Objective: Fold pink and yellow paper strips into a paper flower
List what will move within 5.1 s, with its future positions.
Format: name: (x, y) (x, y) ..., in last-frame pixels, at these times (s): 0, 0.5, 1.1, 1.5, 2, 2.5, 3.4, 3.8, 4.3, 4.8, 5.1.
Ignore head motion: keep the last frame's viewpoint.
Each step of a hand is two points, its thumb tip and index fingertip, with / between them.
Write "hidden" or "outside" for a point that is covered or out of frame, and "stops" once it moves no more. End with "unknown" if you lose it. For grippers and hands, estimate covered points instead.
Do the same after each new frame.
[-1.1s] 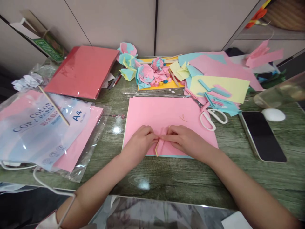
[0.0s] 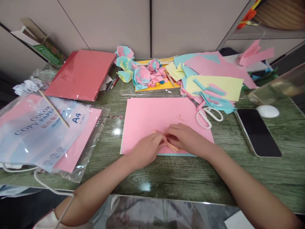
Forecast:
right hand: (167, 140)/(166, 141) (167, 142)/(167, 143) (172, 143)/(170, 143) (170, 141)/(171, 146) (176, 137)/(171, 140) (173, 139)/(174, 142) (170, 139)/(169, 143) (169, 141)/(167, 143) (169, 141)/(168, 144) (169, 143)/(168, 143) (169, 144)/(169, 145)

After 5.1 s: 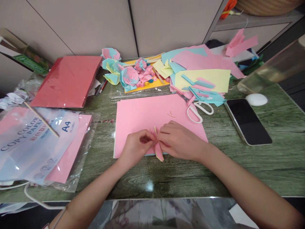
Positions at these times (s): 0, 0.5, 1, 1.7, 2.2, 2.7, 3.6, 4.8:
folded pink and yellow paper strip bundle: (157, 144) (155, 144) (153, 143) (154, 145) (154, 145) (154, 145) (158, 139) (152, 140)
left hand: (154, 141)/(156, 141) (155, 141)/(153, 140) (152, 144)/(153, 146) (152, 147)/(154, 149) (151, 145)/(152, 149) (152, 143)/(154, 142) (150, 141)/(153, 142) (150, 136)/(145, 135)
right hand: (160, 144)/(161, 144) (159, 146)/(162, 148) (159, 138)/(154, 140) (157, 140)/(153, 142) (157, 141)/(154, 143) (158, 140)/(156, 143) (165, 135)/(169, 138) (157, 136)/(160, 141)

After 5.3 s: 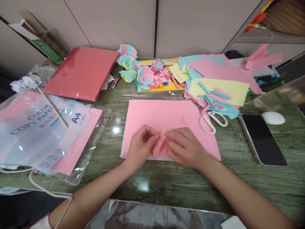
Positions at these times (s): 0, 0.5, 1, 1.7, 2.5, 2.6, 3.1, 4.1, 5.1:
folded pink and yellow paper strip bundle: (162, 142) (163, 146) (161, 143) (162, 147) (166, 145) (165, 145) (161, 148) (161, 150) (163, 151)
left hand: (159, 136)/(156, 136) (160, 148)/(164, 149) (161, 140)/(156, 137) (165, 143)/(159, 141) (164, 142)/(158, 139) (162, 140)/(156, 137) (159, 145)/(163, 147) (157, 149)/(159, 147) (162, 155)/(162, 156)
right hand: (169, 145)/(169, 148) (168, 148)/(165, 146) (169, 147)/(166, 147) (169, 148)/(170, 152) (170, 145)/(167, 147) (170, 145)/(167, 146) (164, 150)/(162, 149) (166, 154)/(160, 149) (165, 154)/(160, 151)

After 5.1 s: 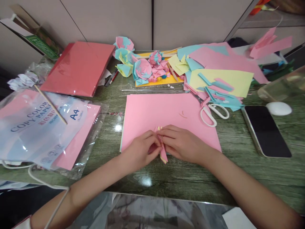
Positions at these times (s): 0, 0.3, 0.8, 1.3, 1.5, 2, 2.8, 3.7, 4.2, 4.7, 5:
left hand: (161, 148)/(160, 150) (159, 147)/(158, 148) (164, 148)/(163, 151) (166, 143)/(166, 146) (166, 147)/(167, 148) (162, 144)/(166, 142) (162, 142)/(167, 144) (160, 146)/(163, 145) (160, 143)/(164, 145) (162, 146)/(165, 145) (163, 145)/(165, 144)
right hand: (163, 148)/(159, 145) (164, 147)/(158, 143) (165, 147)/(160, 145) (166, 144)/(166, 148) (168, 145)/(166, 149) (168, 146)/(168, 149) (170, 147)/(170, 149) (169, 150)/(168, 148) (169, 146)/(167, 146) stops

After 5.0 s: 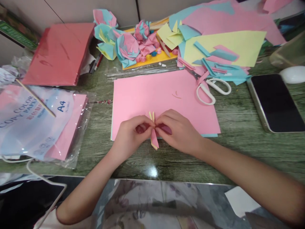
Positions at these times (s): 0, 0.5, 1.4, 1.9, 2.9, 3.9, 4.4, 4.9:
right hand: (159, 128)/(157, 129) (158, 127)/(157, 129) (158, 128)/(159, 129) (158, 130)/(159, 130) (156, 135)/(156, 135) (159, 133)/(157, 133) stops

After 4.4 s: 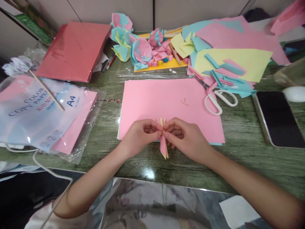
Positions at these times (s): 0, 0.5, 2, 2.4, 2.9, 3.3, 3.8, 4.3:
left hand: (164, 134)/(163, 131) (164, 134)/(163, 131) (164, 132)/(161, 129) (160, 131)/(160, 127) (164, 132)/(163, 127) (165, 134)/(163, 126) (161, 131)/(161, 127) (159, 131)/(157, 125)
right hand: (166, 134)/(165, 132) (166, 135)/(166, 134) (170, 137)/(165, 137) (169, 134)/(173, 139) (169, 133)/(169, 134) stops

